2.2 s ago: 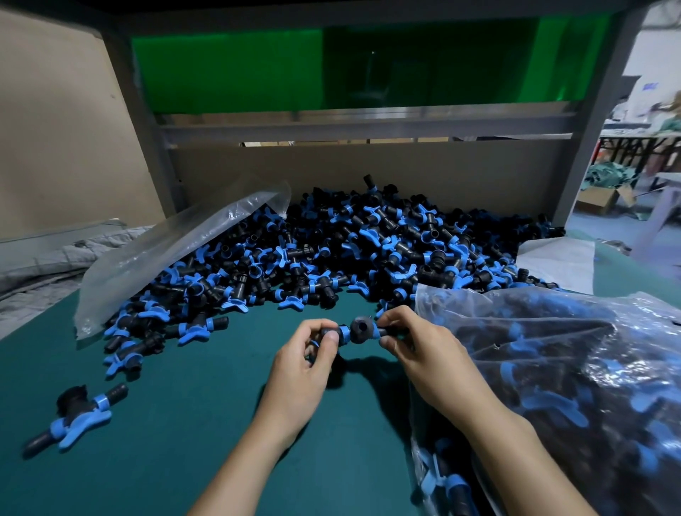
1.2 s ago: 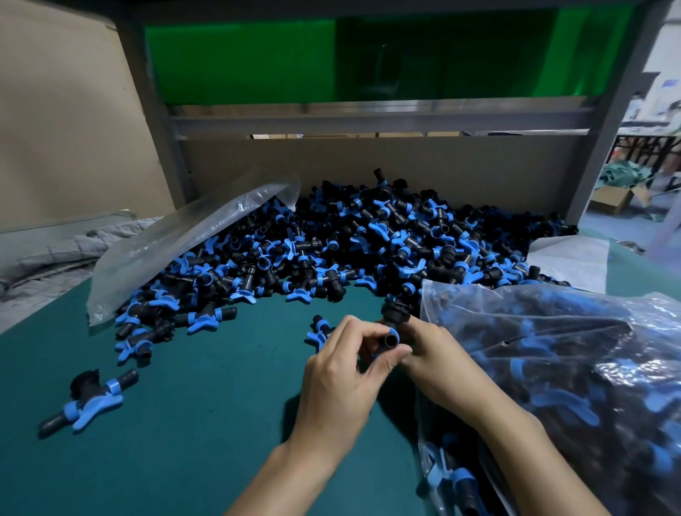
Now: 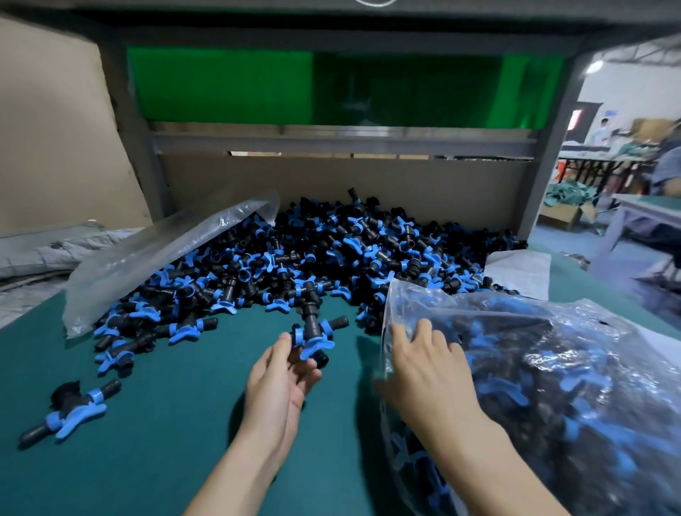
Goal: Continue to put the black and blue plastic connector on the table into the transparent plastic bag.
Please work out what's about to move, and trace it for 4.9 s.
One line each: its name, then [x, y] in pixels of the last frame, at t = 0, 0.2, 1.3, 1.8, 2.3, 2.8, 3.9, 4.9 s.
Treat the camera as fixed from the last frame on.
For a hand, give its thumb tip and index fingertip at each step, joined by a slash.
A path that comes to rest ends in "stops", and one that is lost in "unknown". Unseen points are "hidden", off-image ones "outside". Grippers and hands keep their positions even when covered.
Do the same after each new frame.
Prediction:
black and blue plastic connector: [314, 333] [324, 347] hidden hidden hidden hidden hidden hidden
black and blue plastic connector: [317, 357] [317, 357] [317, 357] [317, 357] [317, 357] [312, 341] [350, 337] [339, 339]
transparent plastic bag of connectors: [537, 399] [554, 406] [653, 447] [655, 435] [652, 435] [548, 403] [517, 388] [517, 388]
left hand: [286, 335]/[300, 338] [295, 346]/[310, 351] unknown
right hand: [381, 371]/[397, 339] [425, 373]/[418, 359] [476, 288]/[467, 240] [497, 277]/[496, 232] [464, 270]/[434, 258] [376, 333]/[376, 330] [370, 339]/[368, 325] [354, 346]/[366, 339]

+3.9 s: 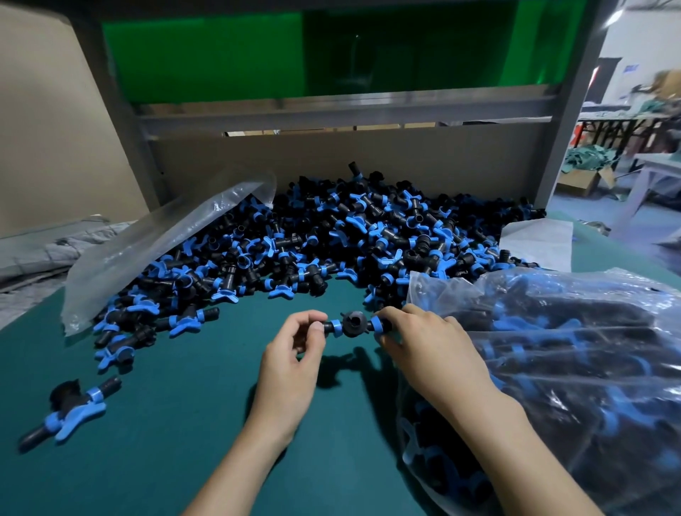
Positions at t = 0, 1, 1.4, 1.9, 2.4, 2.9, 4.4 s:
black and blue plastic connector: [354, 325] [342, 326] [326, 329] [330, 320] [371, 329] [368, 325] hidden
transparent plastic bag of connectors: [553, 378] [553, 378] [553, 378] [553, 378] [553, 378] [553, 378] [590, 378]
left hand: [318, 325]/[328, 319] [307, 322]/[324, 326] [311, 340]/[329, 344] [306, 322]/[323, 319] [369, 329]/[358, 293] [355, 316]/[353, 297] [407, 321]/[408, 317]
right hand: [378, 324]/[375, 309] [361, 332]/[374, 324] [344, 340]/[351, 331] [347, 340]/[345, 316] [366, 337]/[352, 320] [370, 336]/[348, 308] [410, 284]/[400, 274]

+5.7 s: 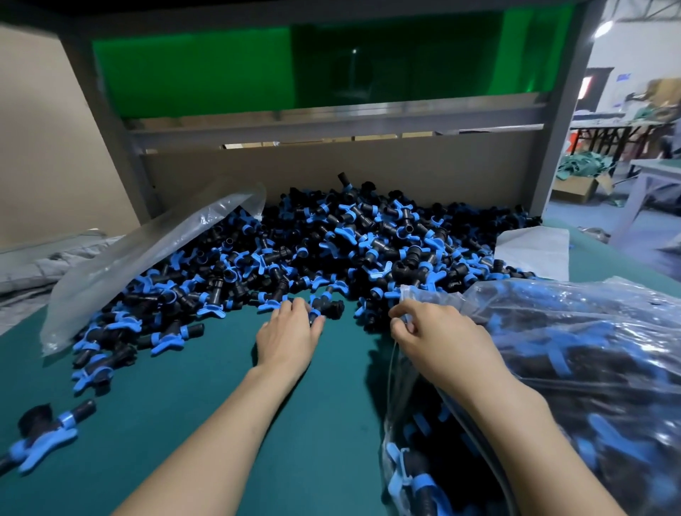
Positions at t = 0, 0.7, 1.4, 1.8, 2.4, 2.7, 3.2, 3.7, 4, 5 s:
black and blue plastic connector: [321, 307] [336, 332] [337, 330] [317, 320] [300, 324] [319, 320] [343, 333] [328, 323] [329, 324] [349, 364]
transparent plastic bag of connectors: [548, 388] [522, 370] [522, 370] [522, 370] [522, 370] [522, 370] [522, 370] [522, 370] [522, 370] [625, 421]
left hand: [321, 311]/[306, 311] [310, 332]/[318, 337] [307, 333]/[308, 324] [291, 334]/[301, 326] [298, 341]/[313, 334] [291, 324]/[297, 311] [359, 353]/[355, 332] [297, 332]/[302, 320] [298, 336]/[303, 320] [333, 390]/[330, 375]
right hand: [398, 313]/[389, 310] [365, 323]/[355, 300] [364, 326]/[357, 327] [341, 318]/[333, 310] [305, 347]/[303, 326] [343, 332]/[351, 328] [360, 350]/[344, 341] [344, 337]/[367, 326] [346, 330]/[370, 314] [431, 327]/[402, 294]

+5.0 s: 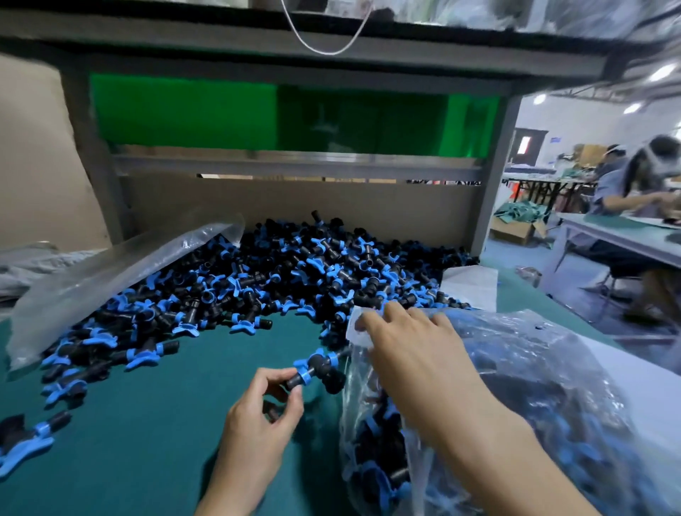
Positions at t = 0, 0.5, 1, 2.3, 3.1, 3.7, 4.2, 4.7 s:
black and blue plastic connector: [249, 320] [249, 320] [249, 320] [292, 343] [288, 340] [261, 349] [305, 329] [312, 326]
transparent plastic bag of connectors: [511, 410] hidden hidden [436, 369] stops

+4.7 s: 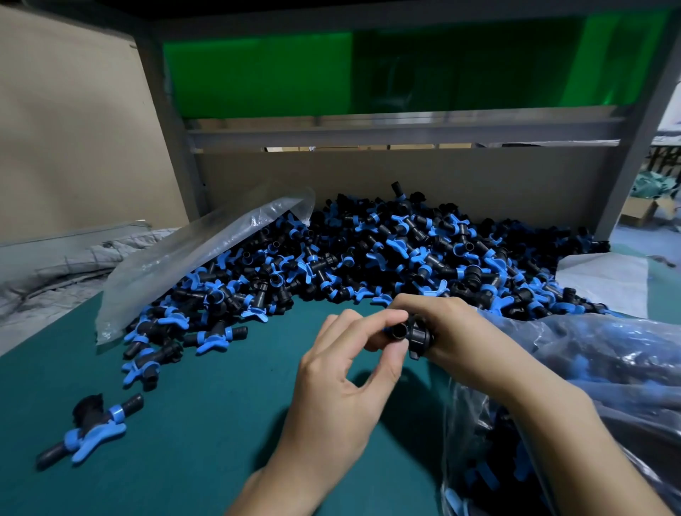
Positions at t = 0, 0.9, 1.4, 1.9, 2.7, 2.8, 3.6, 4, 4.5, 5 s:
black and blue plastic connector: [410, 334] [403, 378] hidden hidden hidden hidden hidden hidden hidden hidden
black and blue plastic connector: [360, 293] [360, 293] [360, 293] [360, 293] [357, 291] [357, 292] [355, 336] [363, 339] [364, 337] [353, 328]
transparent plastic bag of connectors: [591, 410] outside outside outside [596, 409] stops
left hand: [401, 344]/[408, 313] [388, 411]/[386, 396] unknown
right hand: [405, 336]/[391, 333] [495, 349]/[466, 317] [476, 289]/[436, 266] [446, 264]/[420, 253] [412, 303]/[409, 300] [414, 302]/[408, 298] [390, 336]/[389, 333] [391, 342]/[398, 353] [391, 342]/[399, 356] [386, 330]/[395, 349]

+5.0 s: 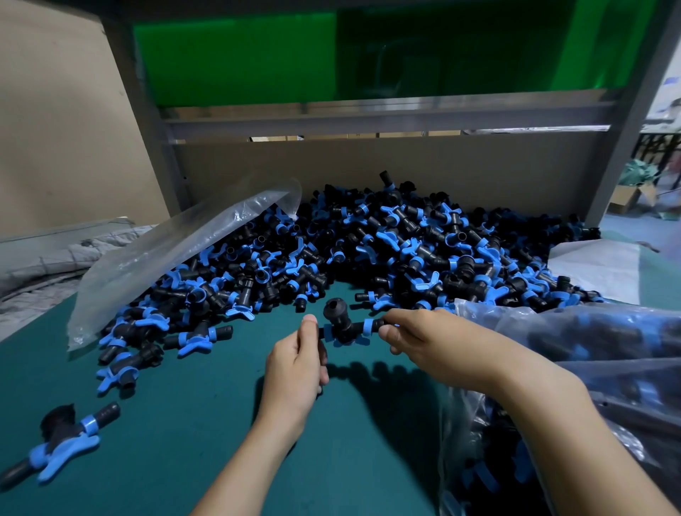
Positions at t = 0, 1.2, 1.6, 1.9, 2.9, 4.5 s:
black and blue plastic connector: [343, 325] [359, 327] [391, 314] [393, 307] [362, 291] hidden
transparent plastic bag of connectors: [591, 404] [591, 404] [591, 404] [591, 404] [591, 404] [657, 477]
left hand: [309, 315]/[320, 362] [321, 311]/[323, 347] [420, 326]/[378, 328] [408, 309]/[381, 299] [324, 267]/[330, 294] [521, 377]/[527, 371]
right hand: [377, 326]/[387, 345] [392, 322]/[377, 316] [407, 334]/[394, 324] [391, 326]/[393, 323] [382, 292]/[382, 299] [504, 312]/[456, 295]

